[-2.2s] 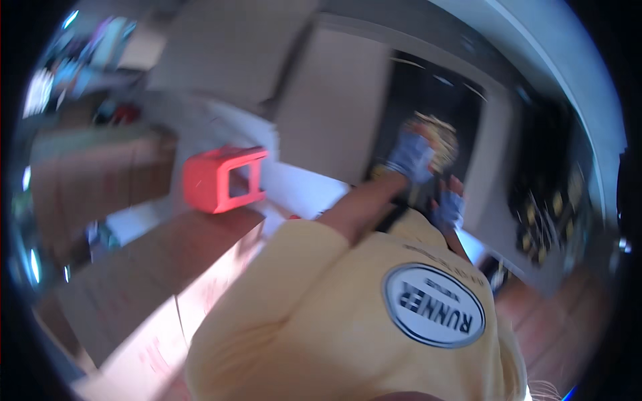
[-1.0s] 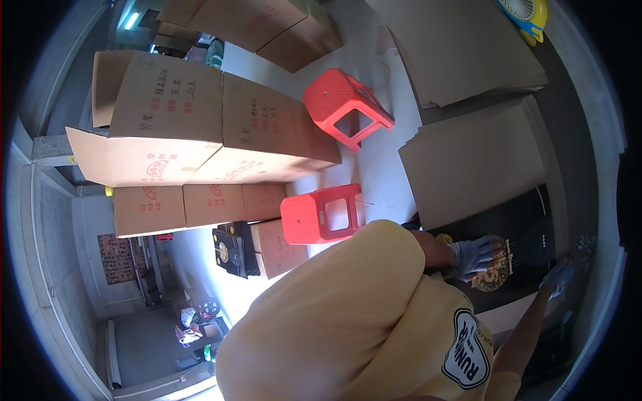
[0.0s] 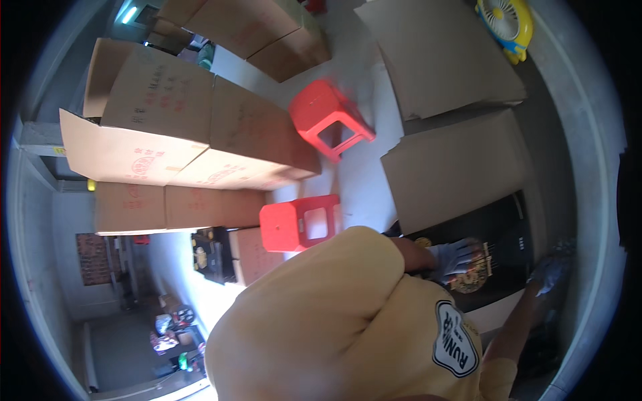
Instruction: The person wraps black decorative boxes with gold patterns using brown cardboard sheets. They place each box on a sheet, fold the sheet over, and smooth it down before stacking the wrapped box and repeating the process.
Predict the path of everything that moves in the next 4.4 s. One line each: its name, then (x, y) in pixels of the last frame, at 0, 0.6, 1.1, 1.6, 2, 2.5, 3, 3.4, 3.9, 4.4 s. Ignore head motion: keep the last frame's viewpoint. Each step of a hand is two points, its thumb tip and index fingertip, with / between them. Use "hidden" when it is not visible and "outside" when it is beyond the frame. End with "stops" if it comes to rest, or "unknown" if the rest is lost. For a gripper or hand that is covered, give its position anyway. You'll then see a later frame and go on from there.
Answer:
black and gold printed cardboard sheet: (467, 264) (467, 264) (467, 264) (467, 264) (474, 268) outside stops
left hand: (450, 280)/(473, 266) (453, 279)/(473, 264) (453, 274)/(471, 260) (449, 276)/(469, 265) (449, 258)/(466, 253) (480, 375)/(500, 377) (453, 360)/(469, 350) unknown
right hand: (551, 255)/(560, 253) (488, 282)/(505, 269) (432, 298)/(449, 293) (452, 314)/(460, 324) (430, 296)/(450, 295) outside outside (505, 379)/(515, 381) (432, 355)/(440, 351) (444, 342)/(439, 334)

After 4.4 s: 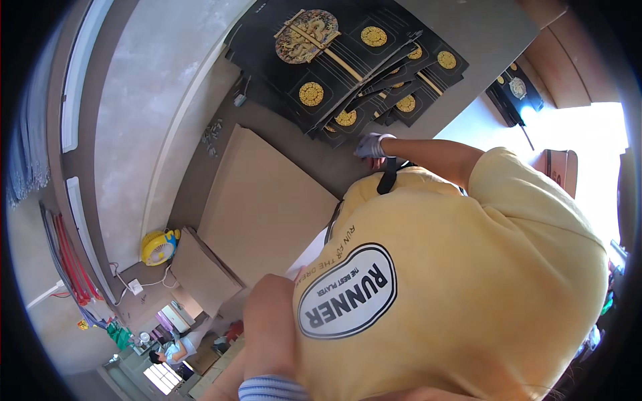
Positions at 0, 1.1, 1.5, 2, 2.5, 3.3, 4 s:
black and gold printed cardboard sheet: (263, 203) (263, 203) (263, 203) (263, 203) (263, 203) (267, 206) (252, 230)
left hand: (367, 392)/outside (381, 353)/(361, 345) (379, 342)/(361, 334) (309, 365)/(290, 359) (233, 282)/(231, 283) (268, 250)/(253, 251) (226, 246)/(222, 241)
right hand: (357, 156)/(359, 162) (358, 157)/(365, 167) (358, 157)/(366, 167) (358, 150)/(364, 159) (323, 161)/(326, 143) (317, 115)/(325, 108) (265, 164)/(257, 145)

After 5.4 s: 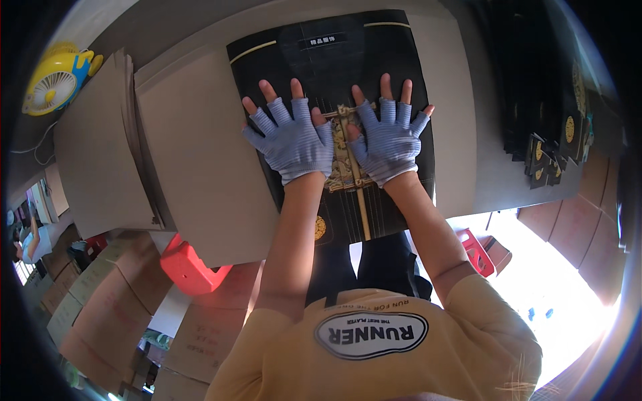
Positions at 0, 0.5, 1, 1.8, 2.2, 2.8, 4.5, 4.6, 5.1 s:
black and gold printed cardboard sheet: (341, 135) (350, 157) (352, 158) (347, 142) stops
left hand: (312, 110)/(295, 81) (313, 103)/(292, 74) (311, 102)/(291, 74) (374, 184)/(356, 154) (386, 191)/(370, 160) (373, 182)/(357, 152) (367, 194)/(358, 162) (362, 192)/(354, 162) (352, 173)/(352, 148)
right hand: (351, 124)/(356, 88) (355, 121)/(362, 80) (344, 143)/(353, 95) (364, 125)/(358, 101) (218, 37)/(215, 8) (284, 193)/(268, 174) (367, 10)/outside outside (401, 212)/(410, 187)

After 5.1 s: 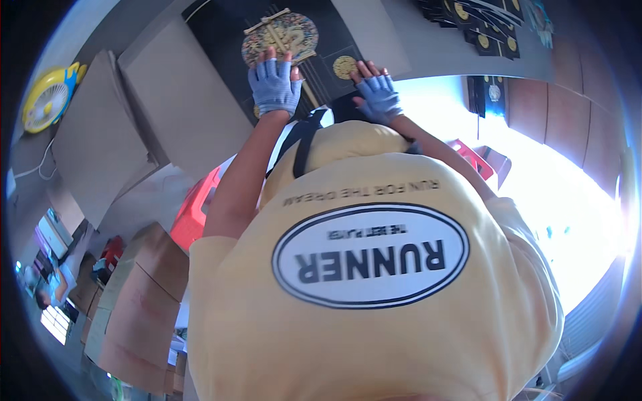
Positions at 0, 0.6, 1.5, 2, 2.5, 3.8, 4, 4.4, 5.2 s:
black and gold printed cardboard sheet: (280, 40) (273, 37) outside outside stops
black and gold printed cardboard sheet: hidden hidden (253, 32) (253, 32) (268, 34) (274, 32) stops
left hand: (296, 70)/(289, 50) (283, 66)/(269, 50) outside (264, 91)/(242, 75) (227, 111)/(206, 104) (257, 26)/(232, 16) (255, 30)/(234, 18) (251, 31)/(233, 17) (250, 37)/(236, 21)
right hand: (354, 94)/(351, 69) (348, 61)/(348, 44) (480, 42)/(490, 33) (368, 7)/(377, 0) outside (273, 17)/outside (271, 27)/(272, 2) (271, 25)/outside (286, 64)/(278, 38)

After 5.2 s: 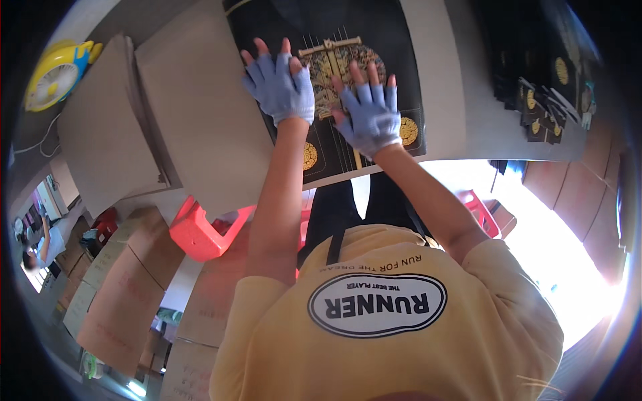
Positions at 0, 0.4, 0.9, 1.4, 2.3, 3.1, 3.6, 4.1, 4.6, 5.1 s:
left hand: (302, 64)/(290, 40) (355, 116)/(342, 87) (362, 114)/(346, 85) (380, 123)/(355, 91) (350, 114)/(347, 90) (350, 122)/(347, 81) (351, 138)/(345, 82) (349, 144)/(343, 86) (350, 147)/(347, 87) (344, 136)/(335, 79)
right hand: (337, 109)/(335, 76) (361, 111)/(355, 89) (359, 51)/(352, 23) outside (387, 122)/(390, 88) (374, 124)/(384, 84) (365, 127)/(376, 85) (364, 68)/(362, 33) outside (399, 131)/(404, 105)

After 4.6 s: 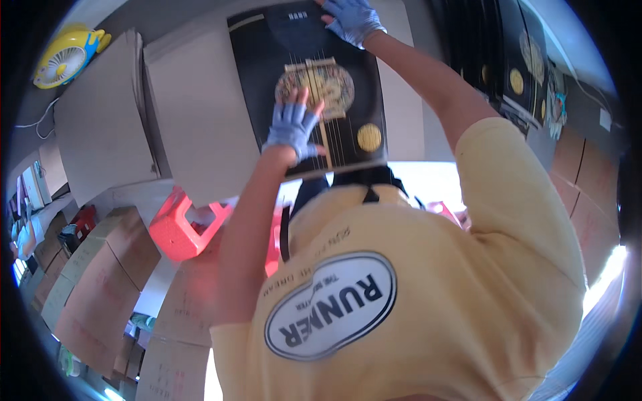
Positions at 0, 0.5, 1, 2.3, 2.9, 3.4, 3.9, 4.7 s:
black and gold printed cardboard sheet: (313, 90) (313, 90) (352, 73) (526, 59) stops
black and gold printed cardboard sheet: hidden hidden (241, 101) (274, 103) (283, 99) (302, 106) (307, 97) (304, 86)
left hand: (321, 151)/(319, 98) (316, 142)/(310, 92) (352, 133)/(339, 81) (278, 119)/(261, 99) (255, 135)/(239, 114) (197, 103)/(194, 109) (302, 70)/(285, 47) (289, 62)/(281, 42)
right hand: (322, 16)/outside (364, 137)/(369, 114) (410, 112)/(411, 96) (414, 78)/(424, 69) (429, 64)/(437, 66) (457, 56)/(454, 42) (331, 62)/(334, 33) (312, 76)/(321, 47)

